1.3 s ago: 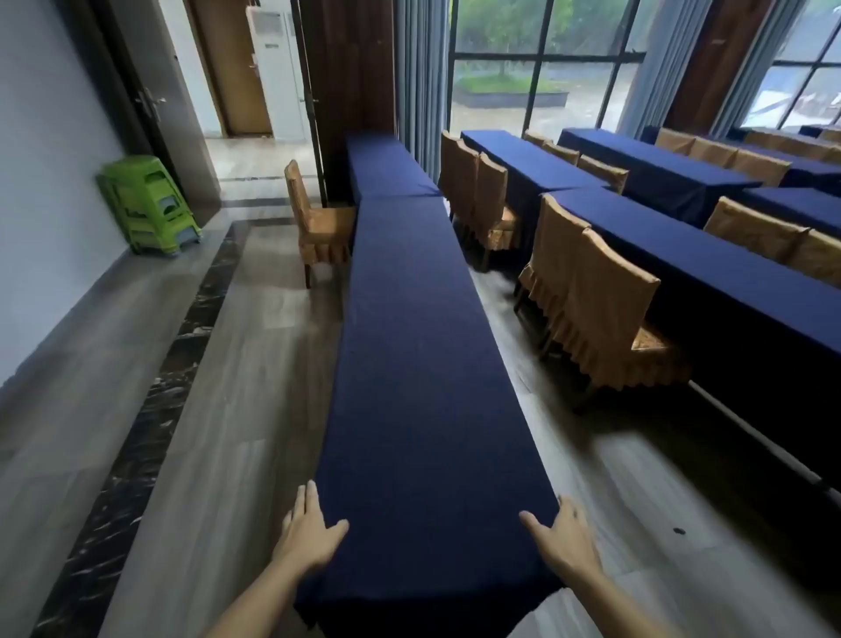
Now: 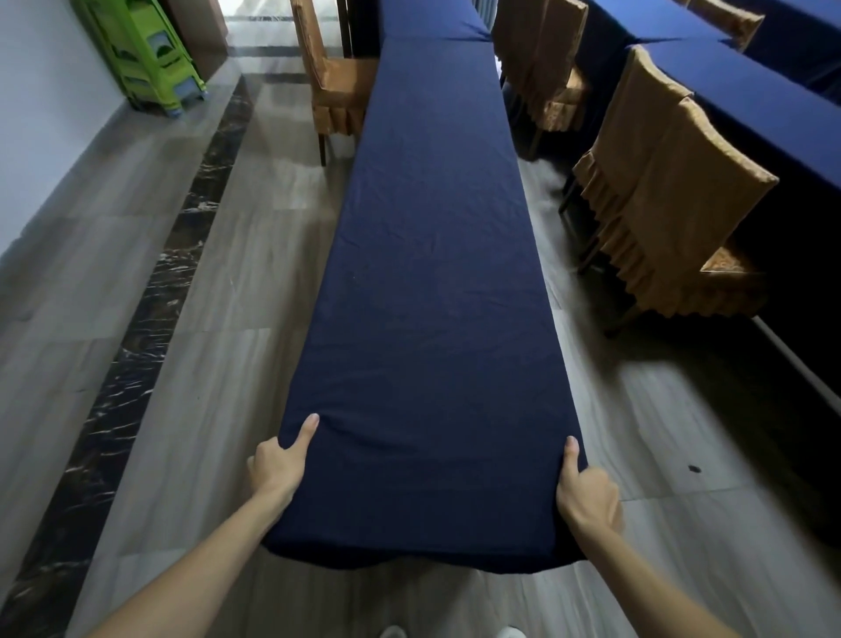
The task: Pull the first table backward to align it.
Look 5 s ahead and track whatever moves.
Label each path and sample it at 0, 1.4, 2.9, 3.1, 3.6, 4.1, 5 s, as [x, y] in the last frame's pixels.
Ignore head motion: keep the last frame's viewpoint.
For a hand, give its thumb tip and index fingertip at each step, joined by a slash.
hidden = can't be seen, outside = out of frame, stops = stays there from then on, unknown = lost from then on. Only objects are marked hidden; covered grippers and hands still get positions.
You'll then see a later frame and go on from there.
long table with navy cloth: [435, 237] [478, 249] [477, 257] [479, 257] [474, 247] [475, 230] [730, 206]
left hand: [311, 415]/[303, 459] [396, 410]/[382, 456] [404, 415]/[376, 452] [411, 412]/[388, 451] [402, 419]/[376, 447] [428, 451]/[376, 434] [829, 463]/[802, 388]
right hand: [573, 441]/[572, 493] [652, 413]/[649, 460] [668, 421]/[664, 459] [677, 415]/[670, 454] [675, 424]/[665, 456] [669, 448]/[679, 453] outside

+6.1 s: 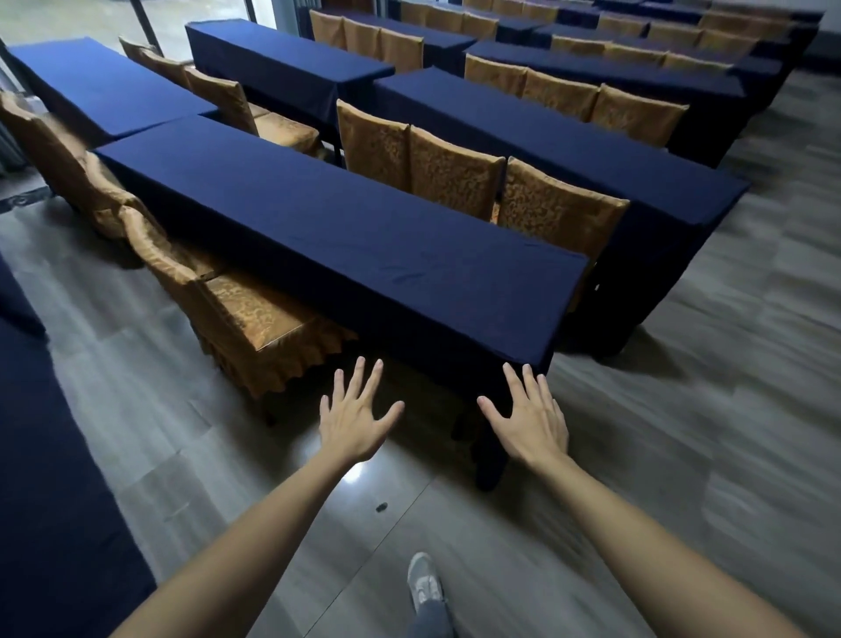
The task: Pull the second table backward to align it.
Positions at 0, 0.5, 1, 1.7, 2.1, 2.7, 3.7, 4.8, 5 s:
long table with navy cloth: [328, 224] [328, 224] [328, 224] [359, 241] [361, 240] [366, 244] [370, 261] [416, 258] [421, 261]
left hand: [399, 402]/[377, 361] [410, 297]/[385, 272] [429, 285]/[394, 276] [442, 306]/[409, 317] [437, 291]/[424, 315] [428, 305]/[421, 333] [419, 355]/[400, 382] [492, 413]/[480, 439] [496, 421]/[475, 441]
right hand: [484, 398]/[511, 365] [479, 292]/[495, 275] [477, 256]/[480, 242] [495, 244]/[508, 237] [503, 225]/[510, 250] [505, 229]/[512, 255] [522, 271]/[533, 294] [582, 306]/[585, 318] [585, 308]/[585, 319]

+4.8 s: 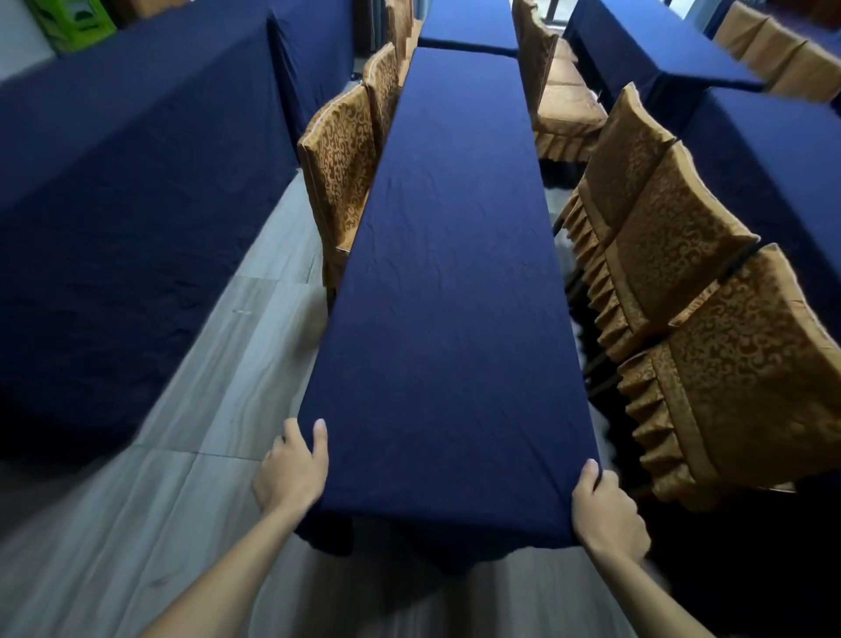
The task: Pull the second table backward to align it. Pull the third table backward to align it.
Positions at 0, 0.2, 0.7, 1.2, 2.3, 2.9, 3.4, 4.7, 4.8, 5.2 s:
long table with navy cloth: [457, 237] [458, 247] [452, 271] [456, 262] [453, 227] [464, 217] [447, 194] stops
left hand: [318, 422]/[298, 436] [314, 434]/[291, 431] [307, 437]/[315, 405] [313, 409]/[327, 387] [324, 359]/[336, 340] [351, 357]/[336, 338] [471, 364]/[464, 311] outside outside outside
right hand: [595, 463]/[599, 488] [597, 470]/[600, 489] [607, 469]/[599, 479] [602, 440]/[586, 446] [590, 389]/[575, 395] [595, 391]/[582, 402] [607, 403]/[646, 378] outside outside outside

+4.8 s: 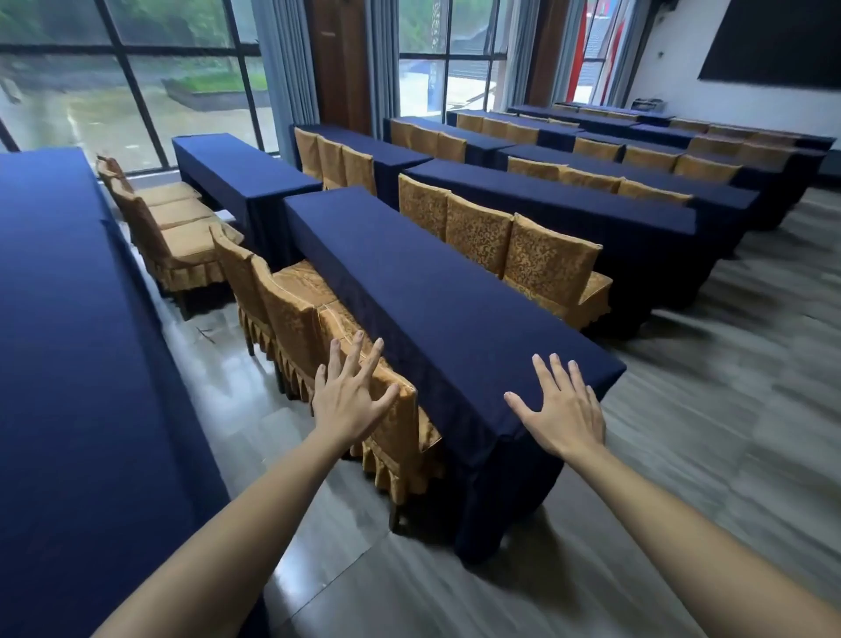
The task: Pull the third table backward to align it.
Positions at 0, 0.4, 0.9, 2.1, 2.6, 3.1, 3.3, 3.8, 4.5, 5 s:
long table with navy cloth: [423, 280] [423, 280] [423, 280] [422, 286] [424, 291] [422, 289] [420, 291] [418, 288] [432, 298] [437, 307]
left hand: [398, 381]/[378, 338] [419, 341]/[396, 312] [445, 319]/[421, 299] [454, 365]/[447, 388] [449, 362]/[440, 396] [447, 367]/[447, 399] [449, 370]/[450, 406] [455, 375]/[452, 407] [469, 391]/[460, 428] [488, 404]/[478, 445]
right hand: [510, 392]/[541, 355] [519, 350]/[542, 327] [540, 317]/[557, 307] [536, 317]/[554, 316] [536, 318]/[548, 327] [536, 316]/[552, 325] [537, 317]/[552, 326] [539, 317]/[553, 323] [572, 335]/[582, 340] [582, 336]/[589, 341]

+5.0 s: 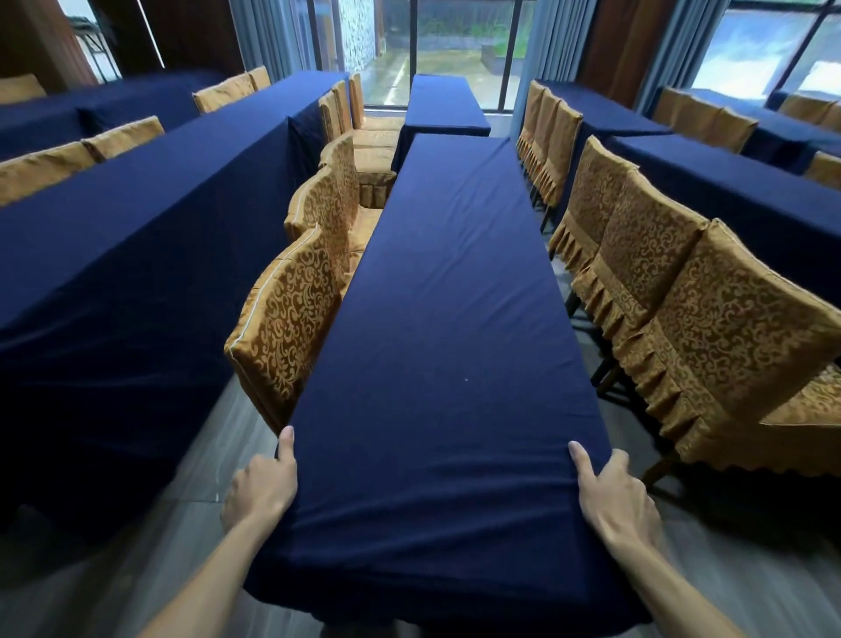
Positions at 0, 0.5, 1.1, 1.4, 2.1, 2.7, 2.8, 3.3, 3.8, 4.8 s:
long table with navy cloth: [453, 289] [474, 289] [469, 301] [487, 306] [479, 270] [461, 264] [459, 263] [465, 257] [478, 247] [422, 261]
left hand: [286, 427]/[262, 474] [284, 458]/[260, 494] [278, 463]/[260, 501] [293, 457]/[272, 493] [317, 403]/[300, 442] [316, 398]/[307, 435] [318, 398]/[310, 435] [325, 399]/[316, 436] [402, 427]/[382, 401] [653, 345]/[634, 297]
right hand: [580, 444]/[612, 468] [591, 455]/[615, 466] [629, 523]/[632, 521] [639, 504]/[643, 501] [625, 432]/[625, 431] [629, 430]/[620, 436] [631, 430]/[622, 437] [636, 430]/[626, 436] [636, 430]/[625, 436] [782, 338]/[812, 304]

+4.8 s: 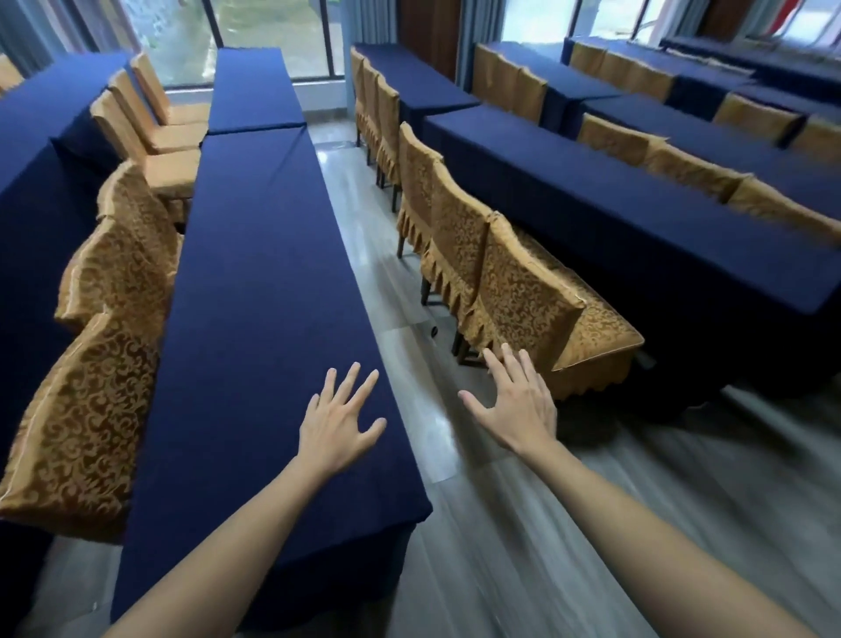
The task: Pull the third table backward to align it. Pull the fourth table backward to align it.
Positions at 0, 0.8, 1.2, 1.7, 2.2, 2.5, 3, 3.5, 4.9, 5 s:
long table with navy cloth: [611, 191] [611, 191] [611, 191] [611, 191] [611, 191] [611, 191] [611, 191] [637, 216] [608, 219] [604, 218]
left hand: [383, 417]/[374, 370] [558, 306]/[551, 267] [679, 271]/[666, 238] [718, 228]/[708, 203] [747, 204]/[739, 182] [752, 205]/[737, 187] [755, 267]/[716, 258] [771, 286]/[754, 302] [717, 304]/[713, 341] [707, 306]/[702, 343]
right hand: [465, 389]/[491, 347] [661, 305]/[695, 280] [771, 276]/[801, 258] [799, 237]/[827, 229] [833, 213]/outside [836, 210]/outside [810, 250]/[814, 243] [808, 256]/[807, 254] [789, 254]/[804, 277] [783, 258]/[799, 280]

